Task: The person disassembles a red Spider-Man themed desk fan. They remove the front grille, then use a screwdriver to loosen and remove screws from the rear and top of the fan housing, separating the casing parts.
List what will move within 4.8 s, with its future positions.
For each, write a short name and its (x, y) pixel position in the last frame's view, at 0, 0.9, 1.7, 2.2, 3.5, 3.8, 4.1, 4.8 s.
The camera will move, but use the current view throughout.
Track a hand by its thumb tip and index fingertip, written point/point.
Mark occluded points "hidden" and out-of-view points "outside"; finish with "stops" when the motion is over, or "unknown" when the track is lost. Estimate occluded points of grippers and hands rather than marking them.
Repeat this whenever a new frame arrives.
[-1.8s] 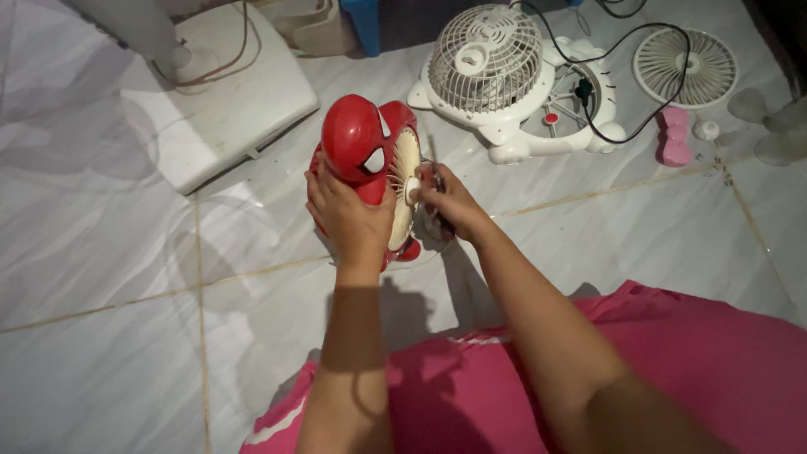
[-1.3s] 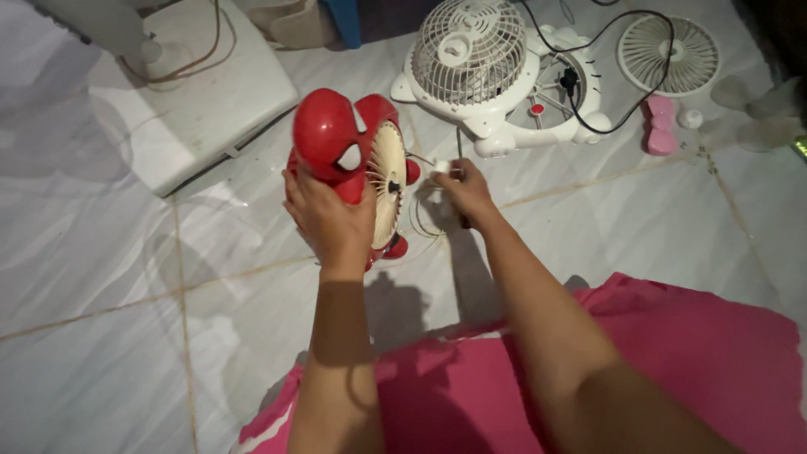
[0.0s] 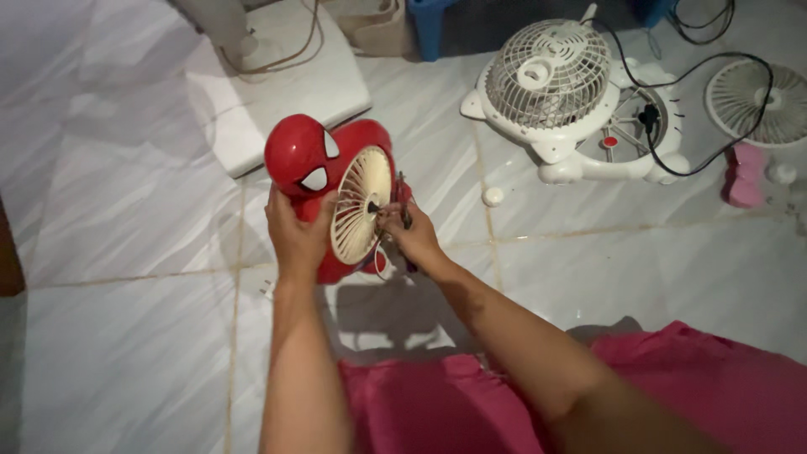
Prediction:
red Spider-Man desk fan: (330, 192) (321, 198) (317, 198) (316, 194) (315, 187) (309, 185) (317, 182) (317, 227)
cream round fan grille: (361, 206) (334, 228) (333, 224) (332, 219) (332, 216) (356, 240) (373, 220) (462, 144)
dark-handled screwdriver: (406, 221) (469, 231) stops
left hand: (336, 198)/(293, 172) (320, 235)/(263, 201) (310, 239)/(265, 203) (325, 244)/(266, 201) (309, 227)/(239, 224) (313, 223)/(242, 223) (313, 228)/(245, 219) (322, 265)/(263, 224)
right hand: (386, 224)/(388, 214) (379, 205)/(370, 183) (385, 215)/(365, 191) (385, 192)/(353, 170) (353, 177)/(366, 135) (357, 184)/(360, 136) (385, 180)/(390, 151) (496, 150)/(493, 142)

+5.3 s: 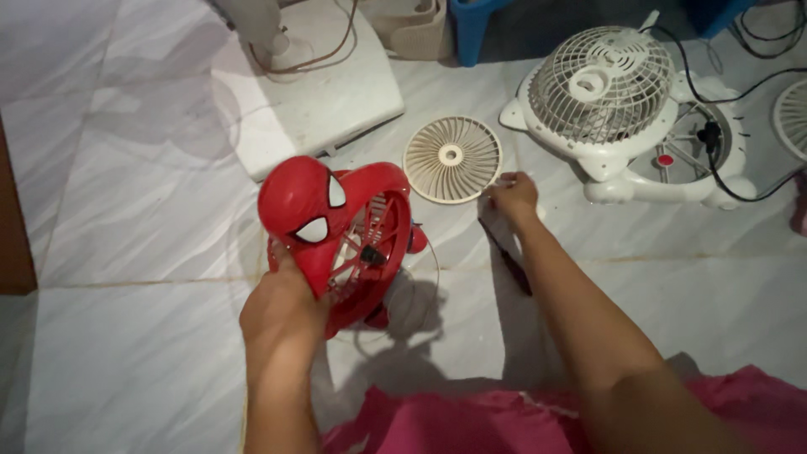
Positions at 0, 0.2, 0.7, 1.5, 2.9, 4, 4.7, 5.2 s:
red Spider-Man desk fan: (340, 240) (332, 241) (337, 243) (325, 245) (299, 232) (299, 235) (312, 239) (321, 239)
small white round cap: (520, 189) (521, 183) (478, 209) (464, 206) stops
dark-handled screwdriver: (507, 257) (507, 257) (507, 257) (428, 300) (370, 281) (377, 286) (397, 271) (399, 275)
left hand: (335, 293)/(276, 248) (323, 293)/(264, 244) (327, 300)/(265, 244) (345, 281)/(267, 242) (270, 241)/(240, 212) (268, 240)/(239, 213) (313, 252)/(264, 217) (319, 255)/(273, 213)
right hand: (487, 191)/(503, 180) (510, 201)/(511, 193) (481, 214)/(494, 215) (441, 308)/(435, 295) (394, 268)/(384, 274) (399, 268)/(382, 277) (406, 269)/(414, 245) (410, 277)/(421, 262)

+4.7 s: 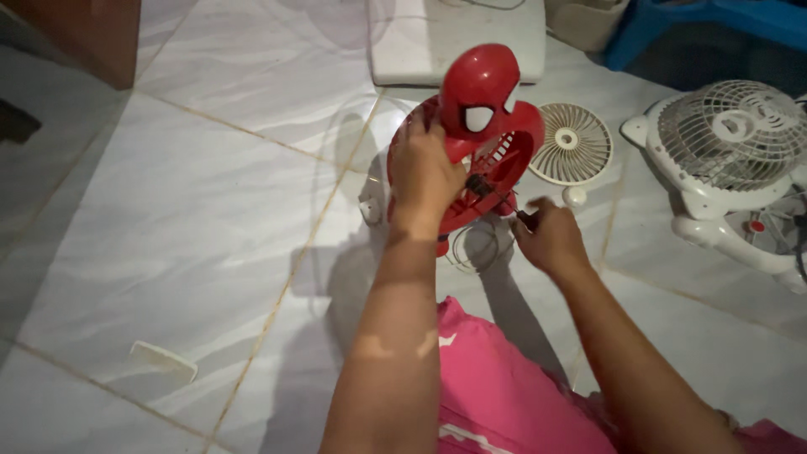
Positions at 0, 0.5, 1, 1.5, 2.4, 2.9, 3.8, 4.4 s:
dark-handled screwdriver: (520, 214) (513, 221) (516, 216) (517, 216) (511, 215) (518, 203) (493, 221) (503, 214)
right hand: (516, 221)/(529, 205) (510, 231)/(525, 223) (513, 225)/(526, 218) (514, 224)/(522, 219) (510, 212)/(511, 223) (499, 213)/(525, 209) (491, 179)/(488, 189) (509, 192)/(499, 197)

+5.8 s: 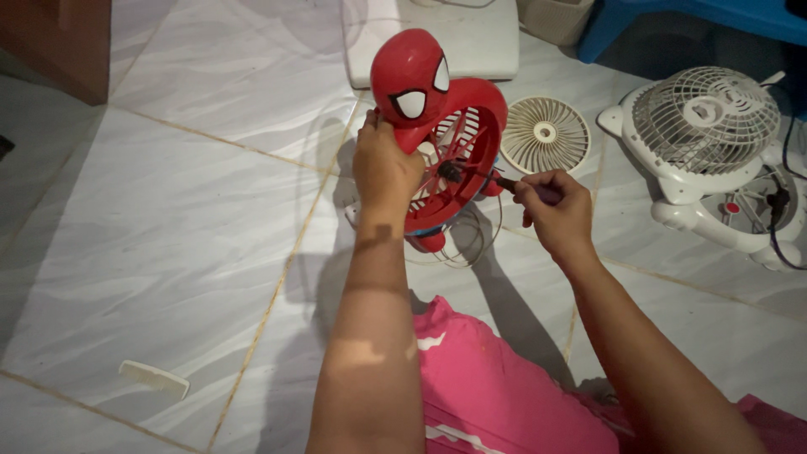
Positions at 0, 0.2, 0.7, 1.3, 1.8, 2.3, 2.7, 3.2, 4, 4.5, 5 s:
red Spider-Man desk fan: (436, 141) (438, 141) (440, 141) (454, 148) (459, 151) (458, 152) (458, 151) (459, 150) (460, 153) (461, 153) (457, 159)
dark-handled screwdriver: (507, 183) (507, 183) (505, 195) (517, 207) (509, 212) (510, 208) (513, 211) (515, 187) (489, 213) (494, 204) (555, 209)
left hand: (411, 146)/(394, 111) (413, 148)/(397, 113) (417, 150)/(397, 115) (452, 163)/(426, 115) (457, 165)/(432, 111) (456, 167)/(432, 111) (457, 167)/(432, 110) (459, 170)/(434, 111) (457, 175)/(433, 123) stops
right hand: (520, 185)/(524, 184) (521, 185)/(524, 184) (527, 185)/(512, 203) (520, 229)/(533, 211) (512, 223)/(526, 220) (511, 214)/(516, 216) (510, 224)/(522, 218) (492, 180)/(495, 194) (480, 177)/(472, 187) (476, 180)/(472, 189) (534, 209)/(537, 214)

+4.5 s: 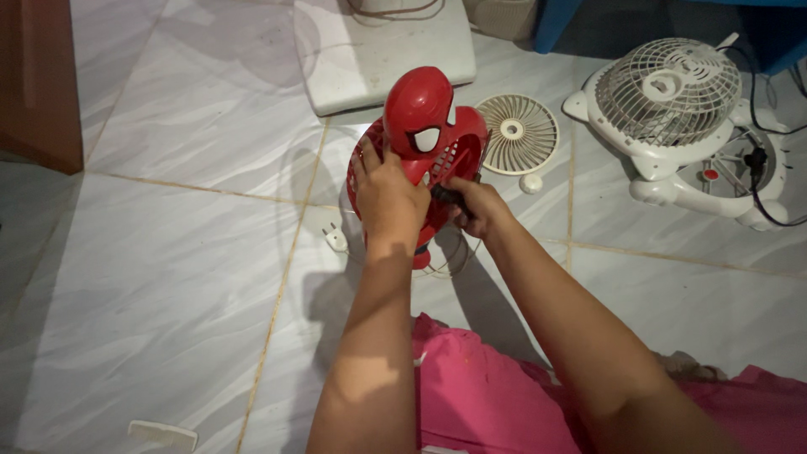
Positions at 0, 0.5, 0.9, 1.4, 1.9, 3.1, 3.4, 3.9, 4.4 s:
dark-handled screwdriver: (469, 202) (533, 196) (572, 203) (581, 199) (490, 231) (478, 230) (478, 229) (479, 225) (478, 221)
right hand: (448, 181)/(445, 190) (512, 199)/(516, 204) (556, 212)/(558, 216) (586, 205)/(580, 203) (502, 243)/(497, 241) (488, 240)/(481, 238) (488, 239)/(479, 238) (486, 240)/(485, 226) (494, 222)/(494, 226)

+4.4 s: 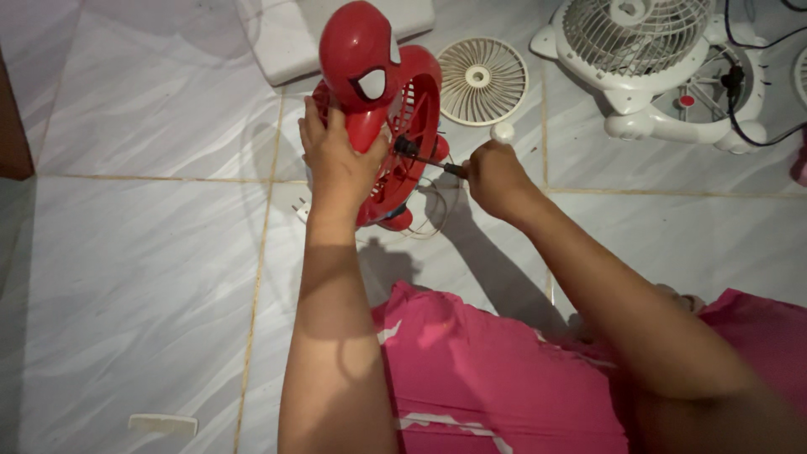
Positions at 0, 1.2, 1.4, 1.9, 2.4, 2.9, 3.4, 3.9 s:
right hand: (467, 168)/(469, 173) (451, 193)/(458, 173) (447, 183)/(452, 179) (443, 185)/(452, 180) (444, 186)/(453, 174) (441, 189)/(446, 169) (465, 187)/(472, 166) (457, 189)/(466, 182)

